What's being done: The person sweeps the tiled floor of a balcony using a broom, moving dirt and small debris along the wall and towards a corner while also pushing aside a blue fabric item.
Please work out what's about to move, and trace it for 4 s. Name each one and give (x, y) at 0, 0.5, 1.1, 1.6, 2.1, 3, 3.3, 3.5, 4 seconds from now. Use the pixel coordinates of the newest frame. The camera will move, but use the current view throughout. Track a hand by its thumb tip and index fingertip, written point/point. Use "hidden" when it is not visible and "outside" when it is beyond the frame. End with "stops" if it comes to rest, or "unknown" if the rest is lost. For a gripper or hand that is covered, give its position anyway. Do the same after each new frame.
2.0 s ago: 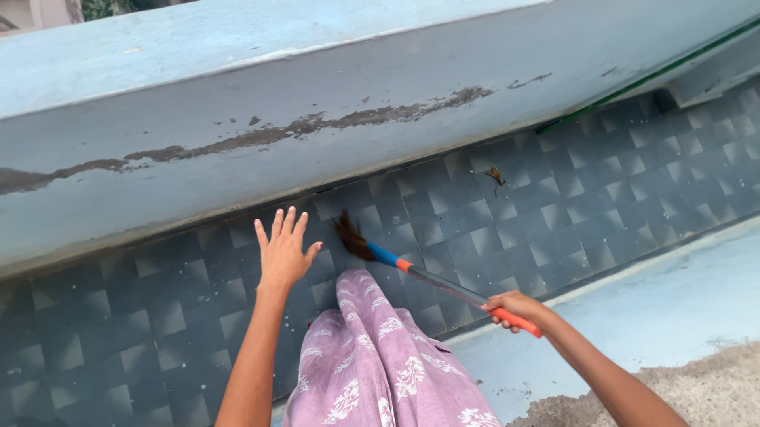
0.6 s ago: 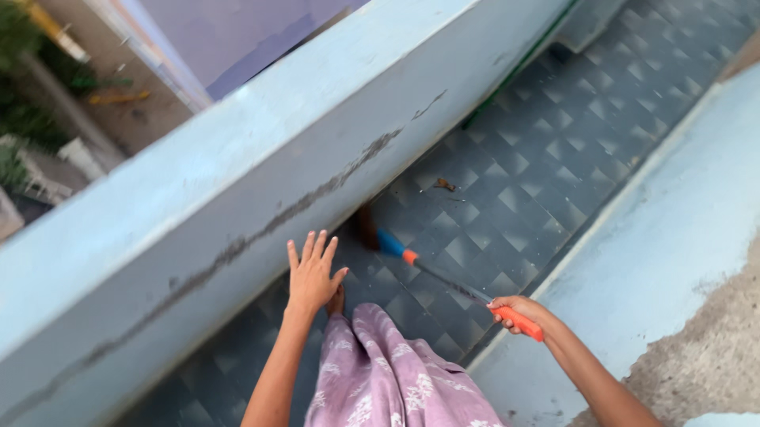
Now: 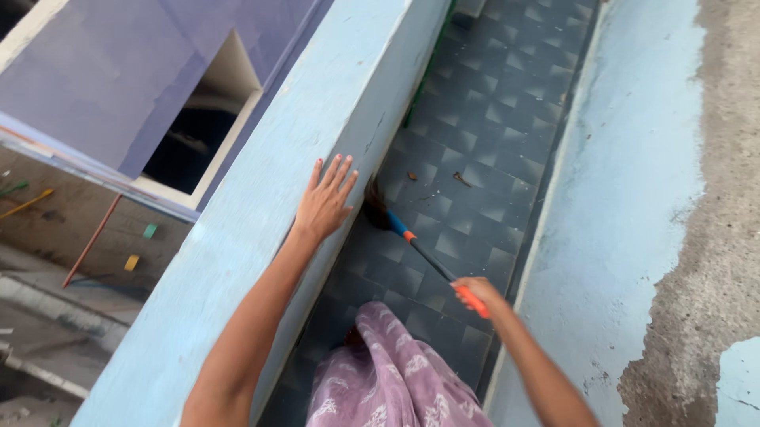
broom with blue, grey and orange handle: (423, 251) (427, 210) (420, 231) (444, 230) (482, 253) (520, 318) (549, 315) (552, 326) (569, 324)
left hand: (351, 209)/(355, 170) (354, 161)/(367, 113) (341, 135)/(361, 101) (342, 132)/(364, 97) (341, 130)/(362, 94) (344, 131)/(368, 94) (352, 148)/(369, 100) stops
right hand: (453, 283)/(455, 288) (434, 245)/(435, 251) (443, 267)/(449, 275) (478, 265)/(496, 287) (517, 283)/(539, 289) (569, 355)/(597, 363) (580, 360)/(609, 375) (602, 360)/(631, 373) (602, 358)/(625, 372)

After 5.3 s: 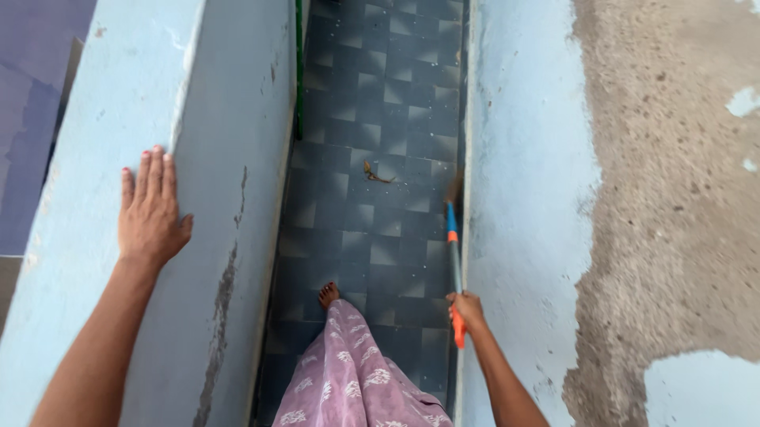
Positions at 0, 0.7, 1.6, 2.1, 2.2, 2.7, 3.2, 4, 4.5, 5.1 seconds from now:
broom with blue, grey and orange handle: (455, 255) (429, 227) (399, 213) (386, 205) (382, 195) (377, 181) (397, 188) (395, 163) (396, 139) (389, 103)
left hand: (186, 218)/(165, 156) (216, 122)/(193, 50) (220, 93)/(202, 23) (215, 90)/(202, 21) (216, 89)/(203, 21) (209, 84)/(202, 20) (198, 79)/(202, 19) (210, 59)/outside (205, 27)/outside (205, 15)/outside
right hand: (450, 296)/(448, 296) (423, 255)/(425, 260) (405, 231)/(406, 234) (397, 218)/(392, 223) (398, 211)/(393, 216) (400, 193)/(390, 198) (453, 224)/(468, 223) (443, 176)/(464, 171) (448, 155)/(470, 155) (442, 118)/(463, 120)

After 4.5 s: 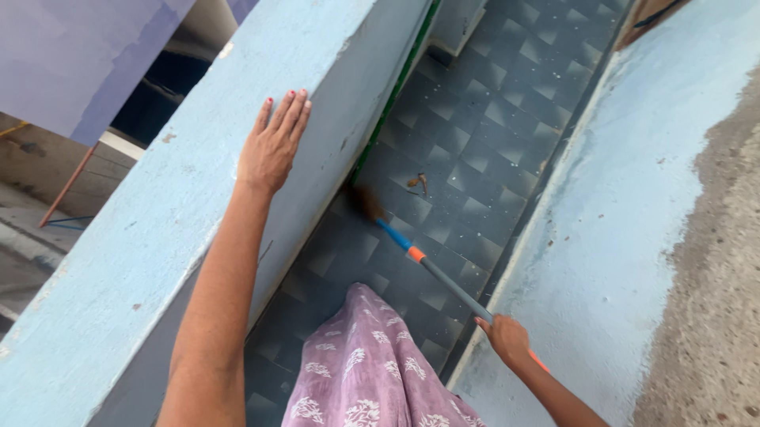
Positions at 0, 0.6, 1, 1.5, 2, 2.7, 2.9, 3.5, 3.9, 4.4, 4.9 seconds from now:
broom with blue, grey and orange handle: (432, 269) (443, 226) (448, 222) (459, 259) (484, 271) (528, 271) (525, 279) (539, 303) (520, 295) (493, 243) (507, 220)
left hand: (280, 143)/(306, 101) (285, 131)/(312, 92) (290, 126)/(311, 92) (298, 121)/(319, 87) (287, 128)/(318, 86) (293, 134)/(320, 88) (290, 131)/(318, 86) (296, 143)/(316, 86) (306, 136)/(327, 74) (362, 68)/(393, 14) (395, 31)/outside
right hand: (476, 318)/(499, 327) (488, 272)/(510, 281) (488, 270)/(511, 285) (516, 308)/(540, 323) (534, 313)/(562, 325) (556, 312)/(583, 326) (565, 324)/(592, 337) (575, 331)/(599, 341) (532, 368)/(525, 379) (466, 280)/(466, 285) (471, 248)/(472, 252)

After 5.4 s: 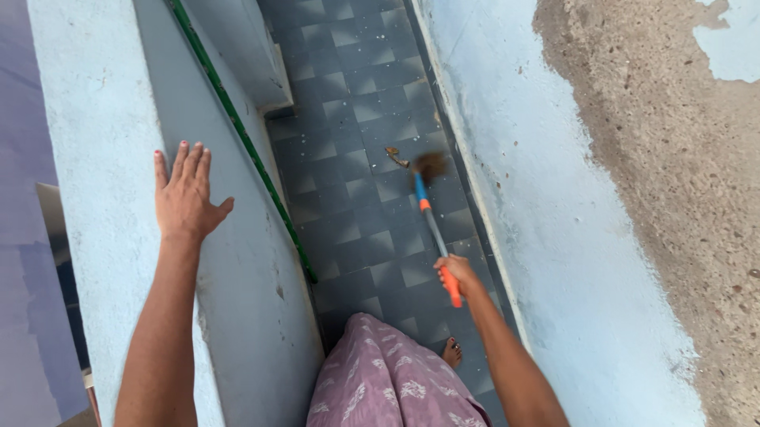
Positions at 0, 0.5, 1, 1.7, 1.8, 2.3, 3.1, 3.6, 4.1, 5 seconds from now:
broom with blue, grey and orange handle: (431, 223) (404, 221) (390, 233) (375, 225) (383, 226) (368, 200) (322, 157) (331, 166) (343, 149) (345, 189)
left hand: (230, 203)/(205, 150) (231, 202)/(206, 151) (232, 202)/(208, 153) (233, 197)/(207, 147) (234, 197)/(208, 145) (228, 182)/(201, 130) (220, 162)/(192, 111) (219, 160)/(191, 110) (221, 159)/(191, 110) (228, 156)/(197, 108)
right hand: (436, 267)/(439, 266) (414, 269)/(417, 268) (392, 276)/(397, 276) (408, 265)/(410, 264) (428, 276)/(424, 263) (419, 219)/(412, 204) (364, 183)/(364, 174) (375, 180)/(379, 172) (374, 163)/(383, 163) (381, 200)/(384, 191)

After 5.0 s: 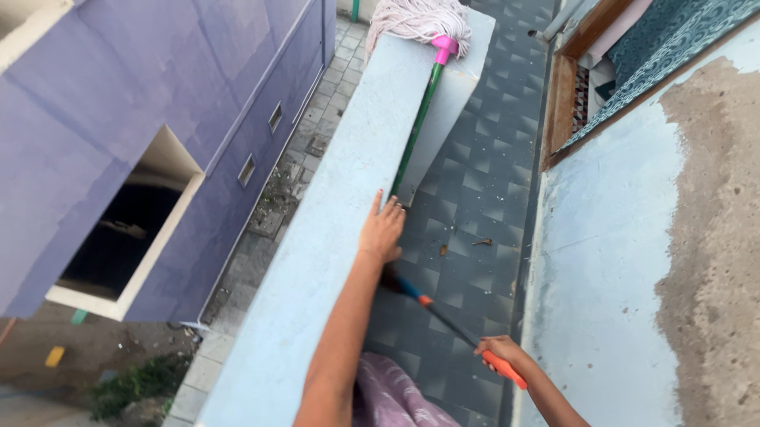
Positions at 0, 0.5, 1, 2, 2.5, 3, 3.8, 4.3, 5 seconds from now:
broom with blue, grey and orange handle: (445, 319) (429, 338) (432, 344) (481, 311) (506, 316) (524, 328) (516, 294) (524, 281) (533, 273)
left hand: (396, 251)/(400, 209) (402, 252)/(407, 208) (403, 241)/(409, 202) (398, 220)/(406, 183) (402, 209)/(409, 176) (404, 200)/(406, 178) stops
right hand: (475, 351)/(476, 342) (458, 376)/(464, 362) (467, 382)/(463, 374) (518, 357)/(516, 347) (546, 360)/(542, 348) (571, 370)/(562, 359) (513, 316)/(514, 319) (507, 307)/(508, 310) (526, 304)/(524, 307)

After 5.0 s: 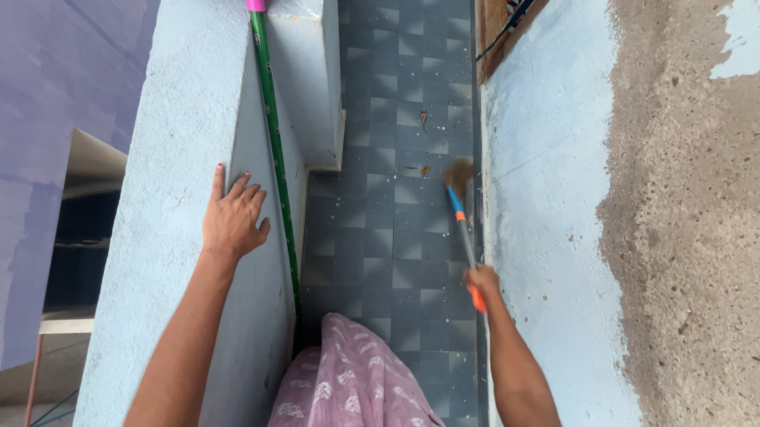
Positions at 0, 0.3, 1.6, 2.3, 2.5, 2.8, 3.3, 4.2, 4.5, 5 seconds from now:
broom with blue, grey and orange handle: (464, 234) (471, 232) (421, 230) (413, 273) (413, 247) (418, 203) (432, 160) (472, 103) (492, 119) (508, 118)
left hand: (264, 219)/(260, 191) (265, 220)/(259, 194) (266, 224)/(256, 202) (270, 219)/(262, 196) (271, 219)/(264, 193) (289, 205)/(279, 177) (353, 78)/(348, 44) (339, 25)/outside (340, 19)/outside (342, 17)/outside
right hand: (461, 271)/(461, 273) (465, 266)/(465, 270) (421, 259)/(424, 264) (458, 307)/(456, 302) (448, 279)/(448, 270) (459, 235)/(459, 224) (471, 191)/(470, 194) (510, 128)/(504, 127) (541, 119)/(532, 124) (560, 120)/(550, 124)

